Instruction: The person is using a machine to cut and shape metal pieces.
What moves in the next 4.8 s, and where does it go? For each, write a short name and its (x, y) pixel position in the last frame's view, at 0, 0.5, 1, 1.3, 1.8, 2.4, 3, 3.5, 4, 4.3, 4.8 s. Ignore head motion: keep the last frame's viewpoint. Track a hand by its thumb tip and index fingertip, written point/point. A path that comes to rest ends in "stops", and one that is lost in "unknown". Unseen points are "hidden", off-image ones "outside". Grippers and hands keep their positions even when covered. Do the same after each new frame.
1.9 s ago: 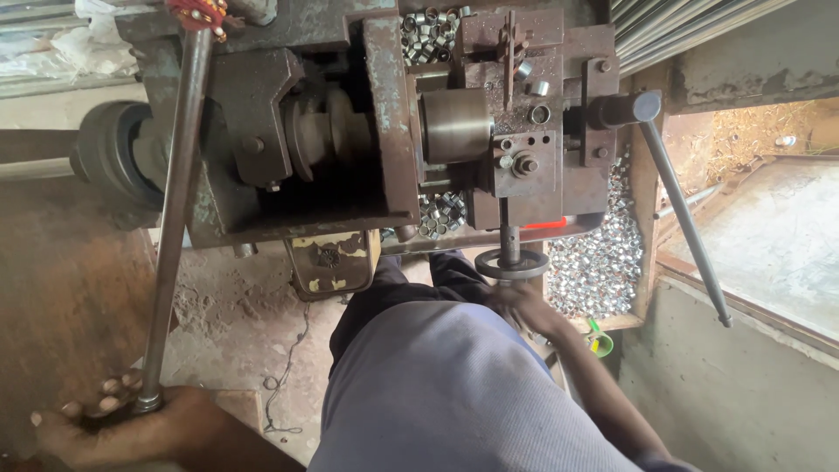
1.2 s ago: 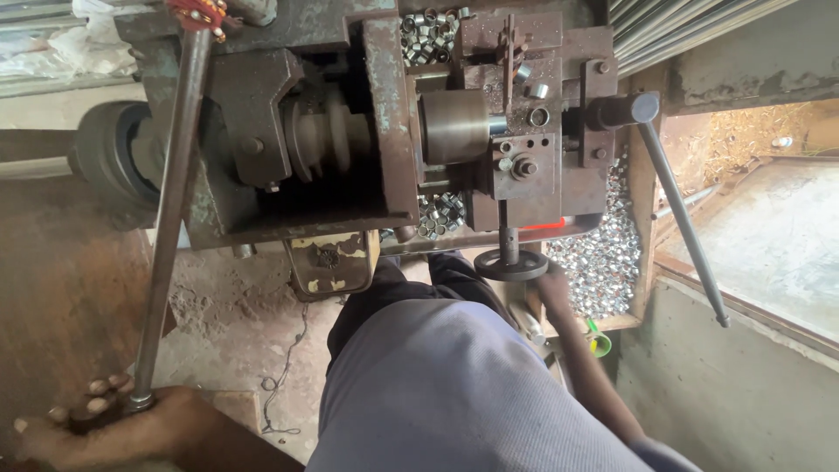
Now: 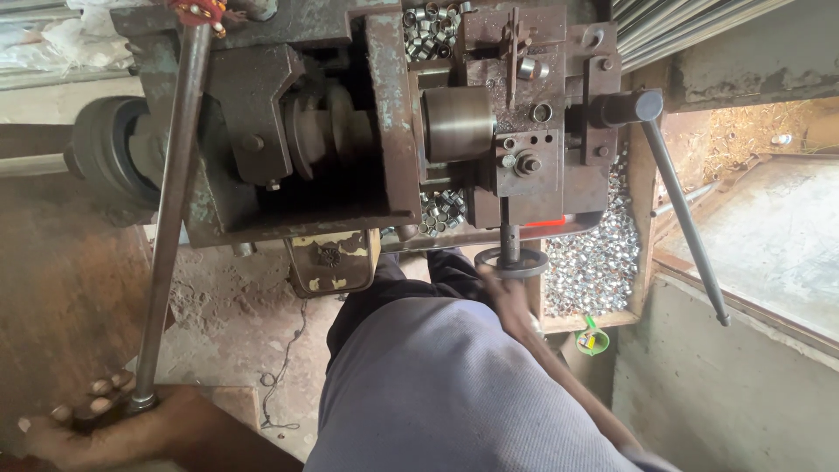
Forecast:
left hand: (80, 400)/(27, 410) (101, 386)/(44, 405) (86, 392)/(31, 405) (92, 395)/(24, 407) (93, 396)/(35, 409) (96, 397)/(38, 407) (104, 386)/(41, 414) (37, 438)/(57, 392) (66, 422)/(35, 400) (85, 384)/(25, 405) (96, 378)/(40, 399)
right hand: (487, 269)/(482, 279) (480, 279)/(478, 280) (518, 283)/(510, 279) (481, 274)/(476, 275) (570, 255)/(535, 278) (500, 272)/(500, 264) (487, 268)/(481, 262) (477, 277)/(477, 271) (564, 253)/(528, 278) (563, 254)/(529, 280) (533, 284)/(516, 293)

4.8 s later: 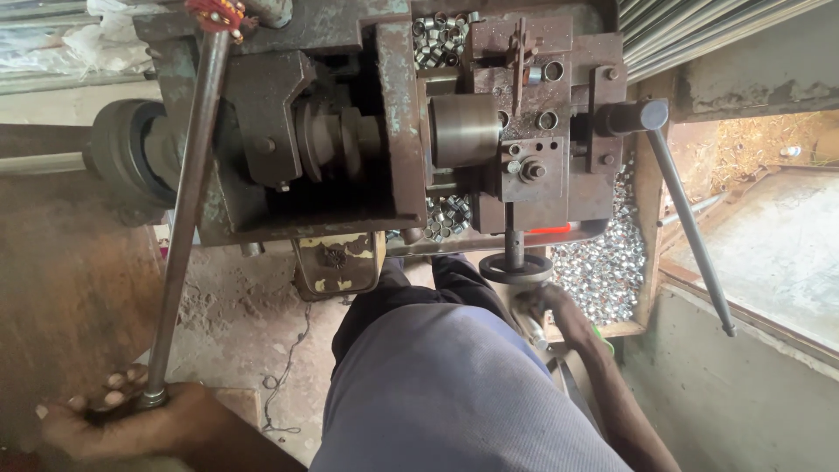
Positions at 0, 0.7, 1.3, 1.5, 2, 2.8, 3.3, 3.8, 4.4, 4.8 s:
left hand: (106, 381)/(53, 400) (91, 409)/(42, 396) (78, 408)/(43, 404) (93, 404)/(48, 404) (97, 398)/(55, 397) (45, 437)/(73, 399) (62, 428)/(35, 400) (89, 404)/(39, 405) (112, 375)/(62, 406) (129, 380)/(93, 397)
right hand: (537, 294)/(520, 302) (535, 288)/(527, 285) (565, 262)/(527, 271) (570, 261)/(530, 275) (493, 271)/(487, 271) (495, 295)/(496, 284) (534, 273)/(510, 292) (574, 264)/(538, 288) (539, 285)/(528, 281) (499, 273)/(495, 268)

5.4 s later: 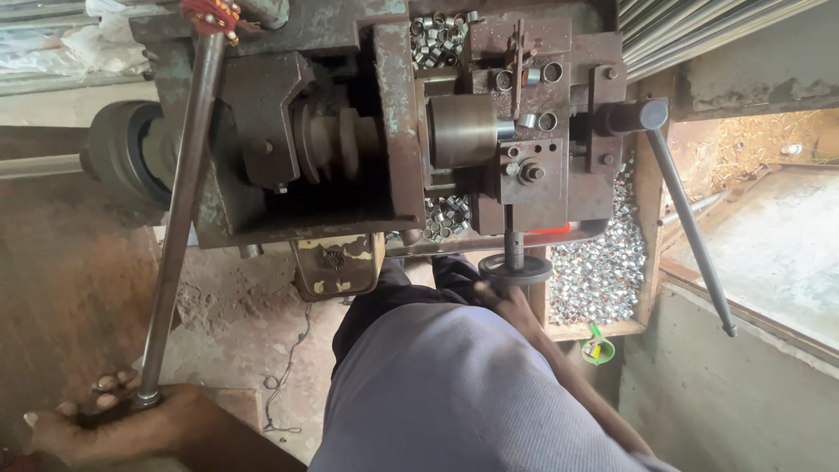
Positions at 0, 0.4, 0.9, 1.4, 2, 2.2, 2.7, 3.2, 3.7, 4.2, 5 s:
left hand: (76, 409)/(32, 405) (92, 397)/(44, 403) (88, 398)/(45, 401) (66, 423)/(72, 393) (84, 402)/(40, 403) (92, 408)/(61, 397) (101, 403)/(47, 402) (93, 399)/(52, 393) (95, 392)/(50, 395) (110, 387)/(53, 400) (67, 414)/(46, 394)
right hand: (478, 290)/(484, 283) (566, 265)/(529, 277) (533, 266)/(516, 291) (501, 296)/(492, 297) (527, 280)/(519, 271) (492, 279)/(489, 276) (577, 267)/(536, 286) (499, 269)/(492, 281) (472, 280)/(477, 289) (518, 293)/(512, 282) (573, 261)/(533, 286)

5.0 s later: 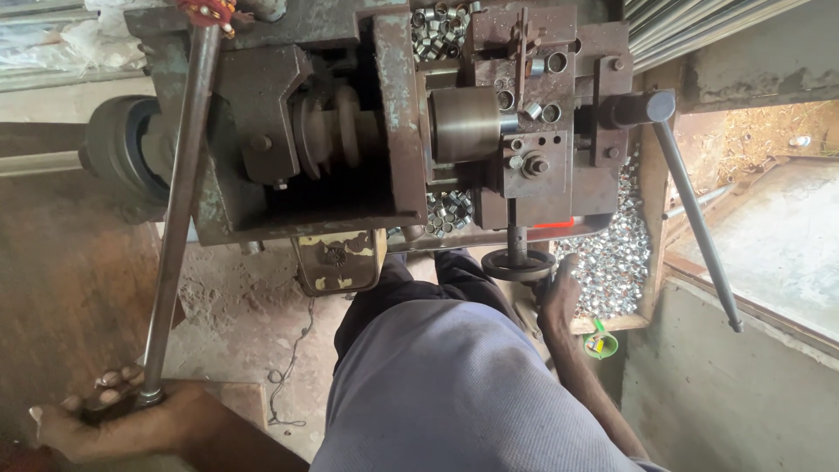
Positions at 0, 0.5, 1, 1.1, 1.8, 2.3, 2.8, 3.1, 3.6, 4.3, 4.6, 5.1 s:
long steel lever: (177, 212) (178, 211) (189, 216) (192, 216) (184, 219) (184, 219) (184, 221) stops
left hand: (70, 412)/(49, 392) (101, 390)/(46, 395) (126, 385)/(76, 400) (134, 377)/(83, 397) (62, 425)/(90, 396) (93, 407)/(69, 396) (96, 404)/(65, 398) (117, 386)/(68, 406) (115, 386)/(60, 412) (114, 404)/(71, 404) (75, 437)/(78, 400) (114, 401)/(80, 402)
right hand: (578, 257)/(537, 282) (479, 269)/(482, 286) (484, 267)/(491, 270) (503, 267)/(496, 266) (514, 279)/(506, 297) (581, 262)/(541, 290) (492, 278)/(487, 278) (517, 303)/(500, 301) (503, 297)/(494, 299) (575, 264)/(536, 276) (580, 263)/(542, 285) (536, 270)/(528, 269)

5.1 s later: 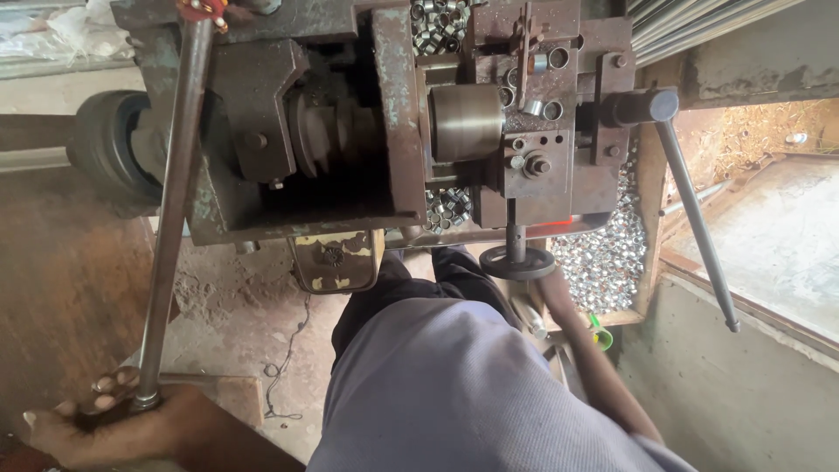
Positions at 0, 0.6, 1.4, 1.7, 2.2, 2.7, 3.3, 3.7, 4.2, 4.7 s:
left hand: (94, 397)/(57, 398) (102, 398)/(40, 412) (86, 407)/(36, 405) (91, 405)/(32, 412) (89, 387)/(46, 394) (127, 374)/(59, 404) (76, 399)/(34, 400) (46, 422)/(73, 395) (95, 379)/(42, 401) (87, 378)/(46, 393)
right hand: (530, 263)/(523, 262) (479, 274)/(487, 273) (571, 257)/(531, 272) (577, 255)/(541, 281) (531, 264)/(522, 264) (509, 262)/(502, 258) (491, 274)/(485, 280) (575, 256)/(531, 273) (521, 262)/(503, 276) (475, 271)/(472, 277)

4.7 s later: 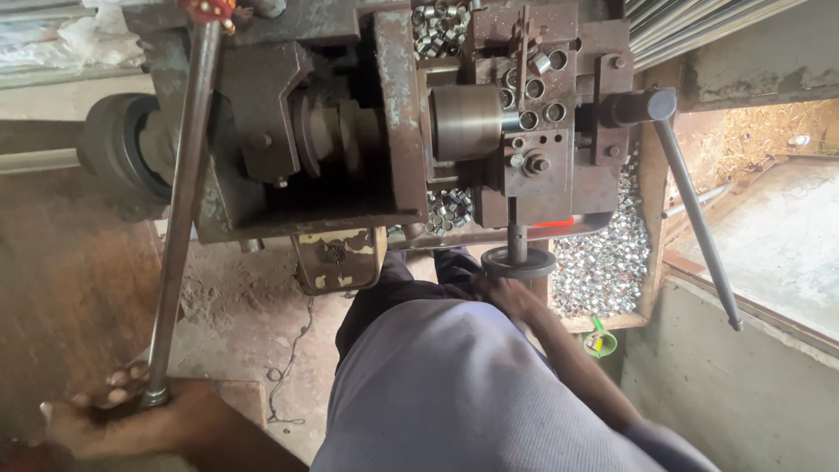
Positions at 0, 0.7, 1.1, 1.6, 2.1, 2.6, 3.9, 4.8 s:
long steel lever: (181, 211) (181, 214) (188, 215) (184, 215) (186, 214) (187, 215) (188, 217) (200, 220)
left hand: (99, 382)/(59, 397) (107, 405)/(57, 411) (107, 398)/(59, 401) (105, 394)/(56, 401) (111, 383)/(62, 402) (108, 385)/(47, 414) (119, 401)/(70, 413) (148, 373)/(86, 409)
right hand: (480, 276)/(477, 282) (513, 270)/(515, 264) (572, 264)/(534, 280) (584, 259)/(546, 286) (547, 285)/(530, 284) (493, 272)/(491, 268) (581, 260)/(543, 284) (497, 269)/(498, 266)

